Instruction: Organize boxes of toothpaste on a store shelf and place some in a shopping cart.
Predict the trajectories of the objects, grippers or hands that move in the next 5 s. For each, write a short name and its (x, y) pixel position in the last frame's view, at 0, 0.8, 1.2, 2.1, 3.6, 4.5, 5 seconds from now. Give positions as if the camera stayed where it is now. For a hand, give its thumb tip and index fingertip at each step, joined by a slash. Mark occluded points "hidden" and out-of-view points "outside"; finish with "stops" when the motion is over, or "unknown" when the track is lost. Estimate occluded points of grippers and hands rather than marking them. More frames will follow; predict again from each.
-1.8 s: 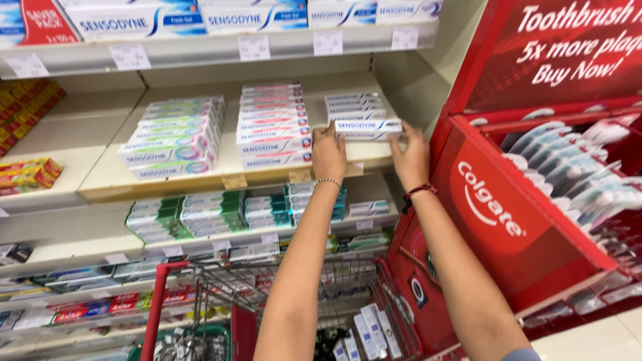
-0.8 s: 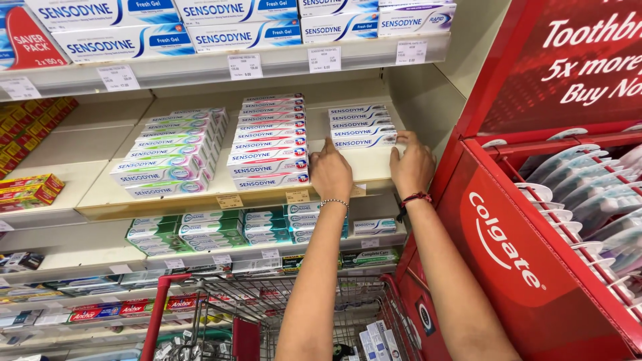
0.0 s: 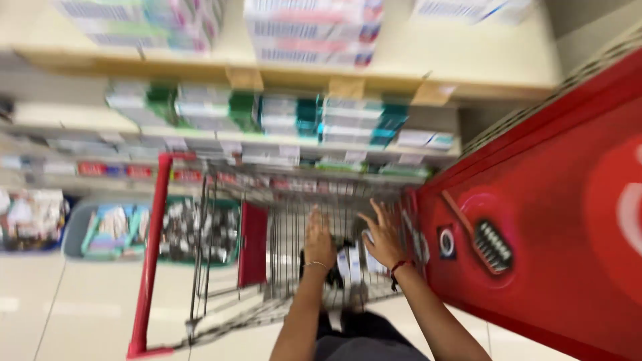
black patterned cloth: (336, 265) (311, 236) (345, 237) (355, 230) (394, 235) (399, 234) (368, 268)
white Sensodyne toothpaste box: (343, 265) (343, 265) (343, 265) (342, 247) (365, 222) (353, 208) (314, 214)
left hand: (332, 243)/(324, 212) (311, 270)/(302, 248) (317, 257)/(312, 242) (334, 227)/(344, 236) (343, 220)/(353, 208) (317, 208)/(333, 214) (306, 219)/(289, 212)
right hand: (363, 233)/(359, 213) (312, 252)/(305, 244) (355, 239)/(355, 225) (364, 248)/(355, 222) (393, 196)/(391, 191) (383, 207)/(394, 194) (345, 249)/(355, 210)

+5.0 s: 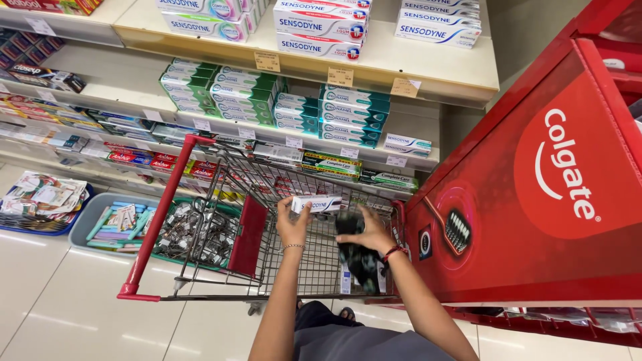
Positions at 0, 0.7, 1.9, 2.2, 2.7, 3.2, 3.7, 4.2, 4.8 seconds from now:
black patterned cloth: (359, 251) (369, 260) (369, 260) (369, 260) (369, 260) (349, 263) (337, 269) (374, 265) (382, 262)
white Sensodyne toothpaste box: (316, 204) (459, 42) (449, 35) (448, 34) (450, 69) stops
left hand: (309, 204)/(295, 198) (420, 45)/(414, 15) (416, 41)/(411, 9) (416, 47)/(408, 11) (389, 175)/(383, 144) (309, 290)/(307, 278) (320, 281)/(315, 277) (355, 263)/(360, 266) (366, 250)/(368, 246)
right hand: (341, 240)/(352, 207) (485, 56)/(529, 36) (494, 53)/(502, 36) (491, 54)/(503, 33) (402, 160)/(424, 138) (330, 297)/(329, 261) (342, 276)/(336, 265) (373, 280)/(377, 261) (380, 275)/(388, 260)

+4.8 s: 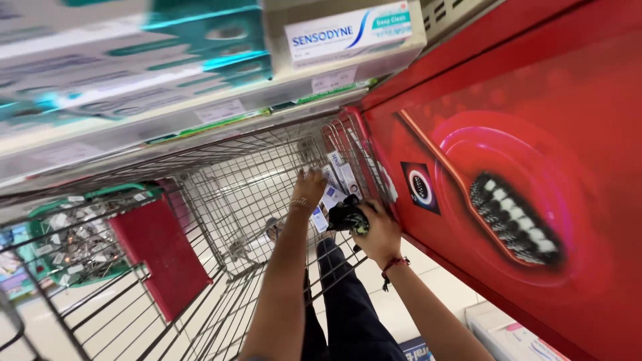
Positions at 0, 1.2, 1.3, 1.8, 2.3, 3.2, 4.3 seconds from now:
black patterned cloth: (348, 216) (185, 351) (193, 340) (181, 350) (275, 278) outside (291, 305)
white Sensodyne toothpaste box: (329, 191) (279, 195) (276, 199) (262, 218) (246, 241) (250, 279) (266, 138)
left hand: (322, 186)/(322, 179) (237, 240)/(251, 230) (233, 242)/(251, 237) (218, 257)/(234, 241) (203, 254)/(236, 255) (206, 238)/(226, 221) (191, 184)/(144, 131)
right hand: (353, 232)/(355, 208) (238, 315)/(198, 290) (253, 297)/(208, 269) (240, 310)/(200, 276) (269, 253)/(273, 229) (216, 304)/(194, 272) (313, 173)/(363, 108)

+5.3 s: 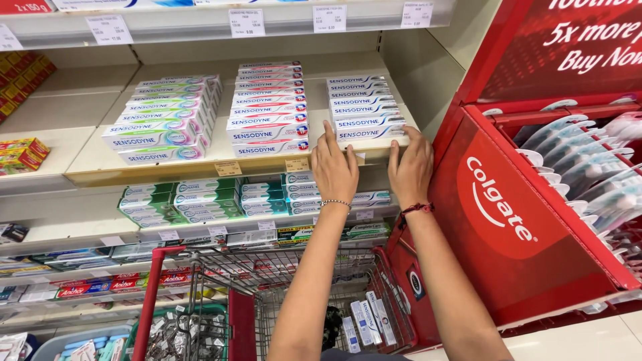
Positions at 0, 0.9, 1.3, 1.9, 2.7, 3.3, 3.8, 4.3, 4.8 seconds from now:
black patterned cloth: (332, 326) (332, 326) (332, 326) (332, 326) (302, 324) (313, 333) (354, 311) (358, 306) (329, 305)
white Sensodyne toothpaste box: hidden hidden hidden hidden hidden hidden hidden (347, 340) (336, 329)
left hand: (348, 147)/(325, 122) (348, 154)/(333, 133) (349, 156)/(340, 138) (351, 185)/(343, 157) outside/(301, 353) outside/(296, 356) (336, 334)/(347, 326) (331, 329)/(336, 321) (323, 327)/(327, 324)
right hand: (395, 142)/(405, 127) (391, 147)/(392, 134) (393, 149)/(396, 135) (382, 162)/(395, 145) outside/(307, 335) (324, 335)/(317, 327) (361, 326)/(364, 314) (366, 321)/(371, 309) (324, 334)/(328, 311)

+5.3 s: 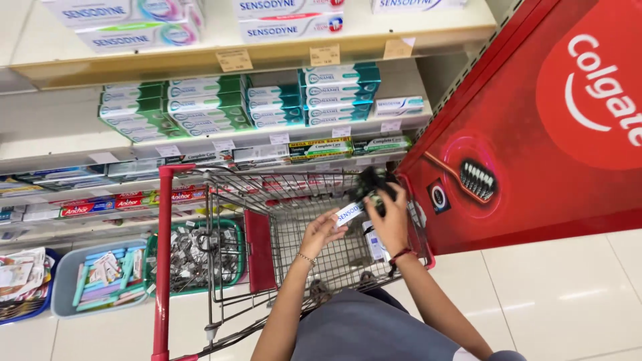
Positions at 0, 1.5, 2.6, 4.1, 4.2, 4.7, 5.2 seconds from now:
black patterned cloth: (374, 187) (333, 205) (358, 189) (392, 263) stops
white Sensodyne toothpaste box: (350, 213) (330, 178) (347, 217) (436, 6) (432, 9) (423, 13) (428, 20)
left hand: (334, 216)/(338, 212) (327, 199)/(339, 199) (350, 210)/(353, 209) (414, 23)/(405, 5) (414, 25)/(405, 6) (424, 42)/outside (413, 114)/(390, 75)
right hand: (369, 199)/(377, 188) (332, 219)/(338, 204) (356, 186)/(367, 184) (494, 32)/outside (485, 37)/(522, 1) (463, 51)/outside (434, 114)/(478, 74)

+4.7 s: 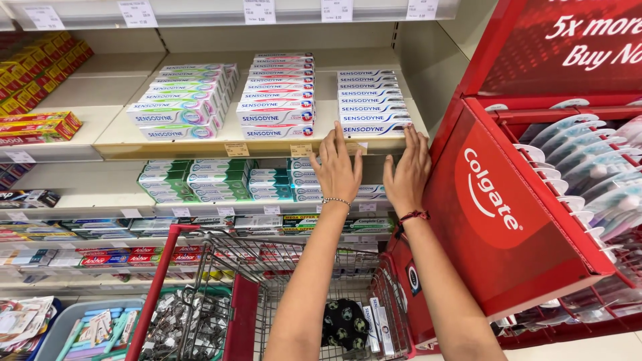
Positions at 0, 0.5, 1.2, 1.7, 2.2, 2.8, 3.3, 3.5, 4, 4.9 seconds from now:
black patterned cloth: (344, 323) (344, 323) (327, 297) (326, 302) (359, 314) (358, 314) (327, 314) (322, 307) (333, 287) (304, 291)
white Sensodyne toothpaste box: hidden hidden hidden hidden hidden hidden (318, 319) (311, 307) (308, 283) (293, 289)
left hand: (359, 151)/(334, 124) (360, 199)/(339, 171) outside/(331, 352) (319, 328)/(317, 313) (359, 298)/(370, 288) (349, 314)/(351, 301) (322, 321)/(322, 313) (310, 308)/(313, 301) (282, 293)/(292, 284) (299, 280)/(306, 263)
right hand: (389, 158)/(409, 129) (377, 199)/(402, 173) (327, 321)/(325, 291) (337, 313)/(334, 299) (364, 323)/(369, 314) (364, 321)/(369, 315) (326, 326)/(333, 304) (322, 310)/(328, 291) (340, 270)/(342, 265) (305, 280)/(313, 266)

